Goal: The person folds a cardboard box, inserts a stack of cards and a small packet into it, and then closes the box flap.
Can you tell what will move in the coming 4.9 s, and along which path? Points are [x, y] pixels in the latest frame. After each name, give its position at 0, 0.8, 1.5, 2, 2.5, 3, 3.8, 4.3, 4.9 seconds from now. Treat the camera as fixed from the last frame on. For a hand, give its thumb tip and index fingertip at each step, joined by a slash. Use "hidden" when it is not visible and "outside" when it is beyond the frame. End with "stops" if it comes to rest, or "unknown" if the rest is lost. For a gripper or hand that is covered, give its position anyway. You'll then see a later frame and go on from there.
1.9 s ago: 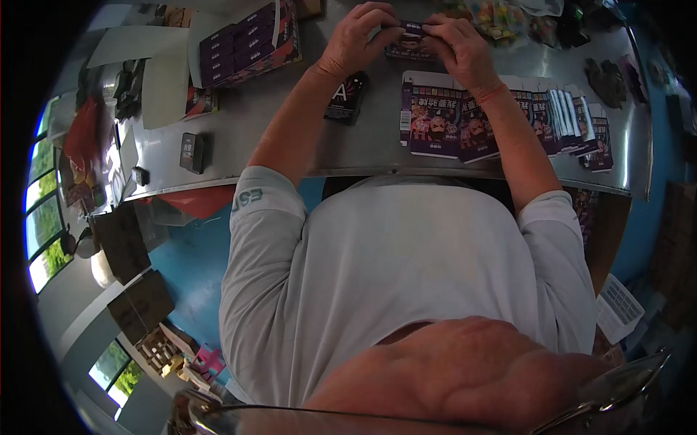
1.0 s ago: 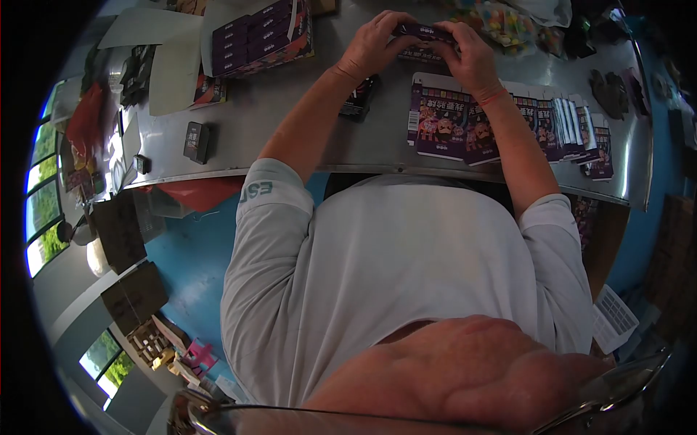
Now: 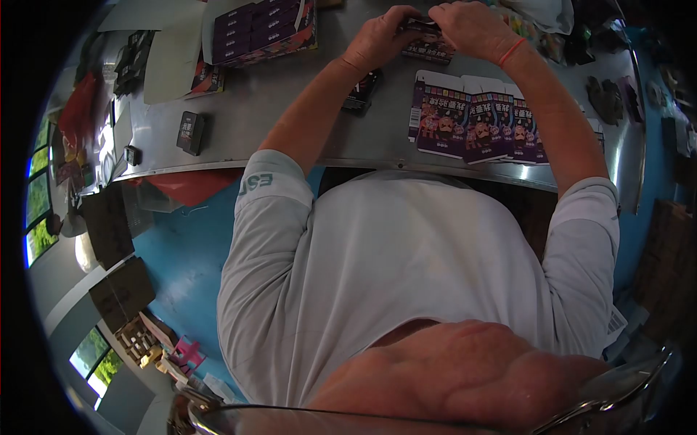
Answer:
left hand: [419, 33]/[413, 13] [413, 22]/[419, 17] [410, 26]/[414, 18] [410, 33]/[412, 23] stops
right hand: [442, 26]/[433, 15] [443, 28]/[438, 18] [444, 31]/[435, 18] [441, 39]/[433, 22] [439, 35]/[433, 22] [433, 33]/[434, 25] [429, 31]/[433, 28] [432, 35]/[420, 24] [430, 34]/[420, 26]

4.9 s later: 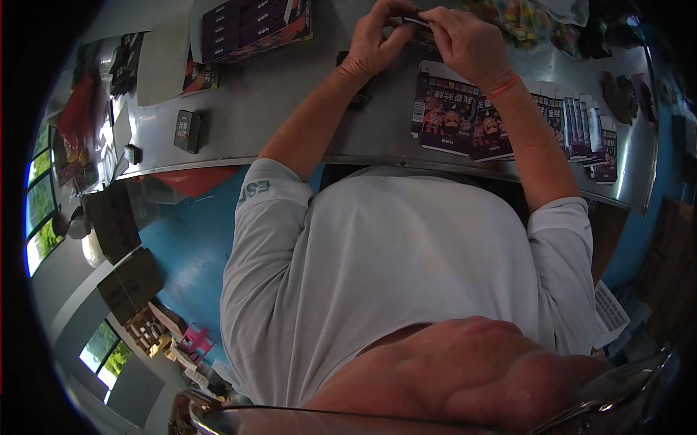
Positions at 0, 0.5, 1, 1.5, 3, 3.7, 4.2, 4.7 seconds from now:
purple printed card box: [421, 32] [419, 30] [416, 29] [434, 32] outside hidden hidden hidden
black cards with a white letter A: [356, 88] [356, 88] [356, 88] [356, 88] [356, 88] [348, 77] stops
left hand: [416, 29]/[414, 13] [416, 28]/[414, 11] [412, 27]/[411, 9] [416, 26]/[420, 7] outside [358, 96]/[335, 54] [360, 97]/[332, 56] [361, 101]/[334, 64]
right hand: [433, 24]/[422, 14] [427, 17]/[421, 8] [425, 21]/[422, 10] [441, 35]/[443, 14] [399, 43]/[395, 37] [370, 67]/[365, 54] [363, 82]/[355, 65] [367, 82]/[365, 55]

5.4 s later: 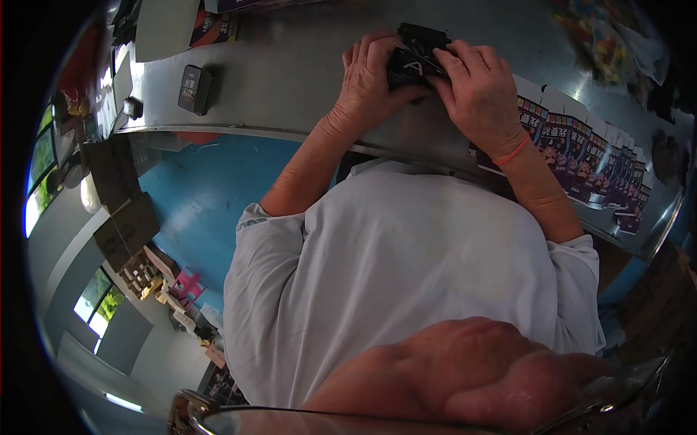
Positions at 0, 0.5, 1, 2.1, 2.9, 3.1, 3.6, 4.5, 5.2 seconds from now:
black cards with a white letter A: [414, 67] [413, 68] [413, 68] [412, 69] [490, 53] [558, 59] [567, 68] [574, 67] [560, 86]
small packet of colorful candy: hidden hidden hidden hidden hidden hidden [556, 13] [572, 38] [543, 65]
left hand: [420, 92]/[401, 42] [417, 91]/[398, 41] [418, 90]/[403, 44] [419, 93]/[401, 41] [478, 72]/[484, 39] [536, 27]/[548, 5] [551, 21]/[557, 5] [546, 34]/[551, 26] [539, 96]/[538, 65]
right hand: [437, 79]/[441, 49] [441, 77]/[439, 49] [440, 77]/[442, 47] [432, 81]/[431, 61] [500, 66]/[511, 55] [567, 61]/[574, 53] [578, 71]/[583, 60] [592, 76]/[587, 61] [574, 96]/[579, 84]

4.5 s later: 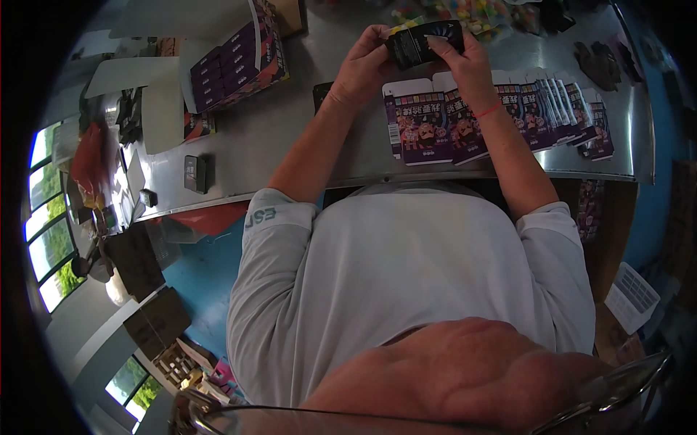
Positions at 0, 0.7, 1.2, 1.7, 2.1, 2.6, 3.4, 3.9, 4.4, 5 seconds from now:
purple printed card box: [418, 123] [418, 123] [418, 123] [418, 123] [414, 126] [416, 126] [418, 127] [420, 126] [416, 121] [413, 107]
black cards with a white letter A: [425, 43] [433, 66] [435, 78] [435, 75] [437, 73] [429, 75] [421, 80] [423, 73] [418, 65] hidden
small packet of colorful candy: [406, 24] [404, 59] [413, 68] [413, 62] hidden hidden hidden hidden hidden hidden
left hand: [385, 37]/[388, 28] [414, 83]/[407, 62] [418, 122]/[411, 91] [411, 125]/[408, 87] [409, 107]/[407, 88] [412, 96]/[409, 88] [416, 90]/[411, 82] [413, 86]/[409, 78] [413, 81]/[407, 72] [407, 77]/[399, 68]
right hand: [432, 38]/[428, 31] [438, 64]/[440, 53] [440, 75]/[443, 62] [440, 73]/[444, 61] [440, 75]/[443, 63] [437, 77]/[436, 65] [429, 77]/[426, 67] [427, 70]/[423, 61] [423, 70]/[418, 60] [422, 63]/[419, 48]

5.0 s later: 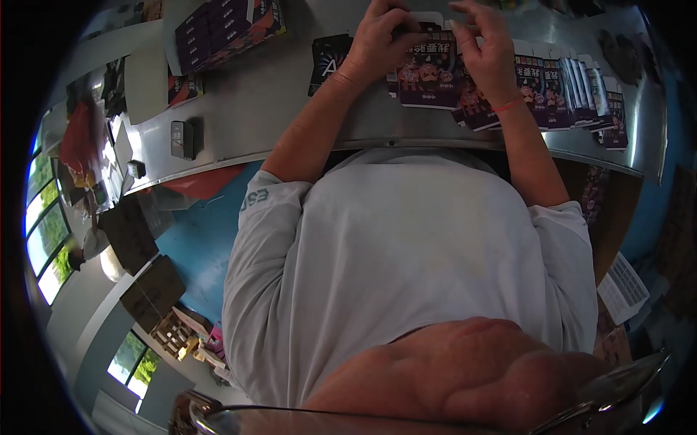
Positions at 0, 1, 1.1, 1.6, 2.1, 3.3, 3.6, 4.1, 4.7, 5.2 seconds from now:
purple printed card box: [427, 67] [414, 29] [416, 29] [405, 15] outside outside outside outside outside [405, 9]
left hand: [422, 34]/[414, 24] [398, 21]/[387, 14] [400, 19]/[389, 13] [396, 19]/[398, 7] [385, 2]/outside outside outside outside [386, 8]/outside [389, 18]/[391, 2]
right hand: [446, 20]/[443, 3] [456, 22]/[437, 17] [452, 25]/[433, 19] [430, 14]/[424, 6] outside outside outside outside [425, 3]/outside outside

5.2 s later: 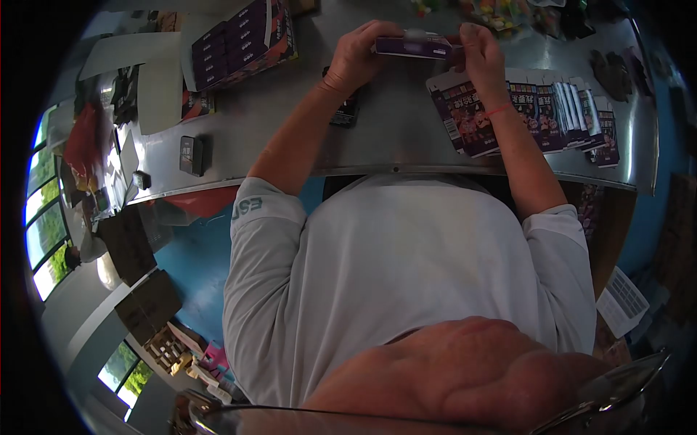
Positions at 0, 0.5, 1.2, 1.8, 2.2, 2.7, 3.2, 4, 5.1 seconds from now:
purple printed card box: [414, 46] [414, 48] [405, 51] [405, 53] [406, 56] [405, 54] [404, 55] [359, 33] hidden
left hand: [396, 50]/[399, 35] [388, 40]/[391, 26] [373, 33]/[375, 32] [380, 36]/[381, 29] [379, 45]/[379, 36] [384, 44]/[380, 35] [393, 48]/[382, 38] [384, 73]/[319, 1] [231, 18]/[205, 0]
right hand: [460, 30]/[454, 27] [431, 27]/[428, 23] [431, 37]/[423, 31] [432, 36]/[425, 28] [432, 40]/[423, 35] [428, 40]/[422, 34] [423, 53]/[423, 42] [378, 33]/[386, 17] [390, 46]/[389, 45]

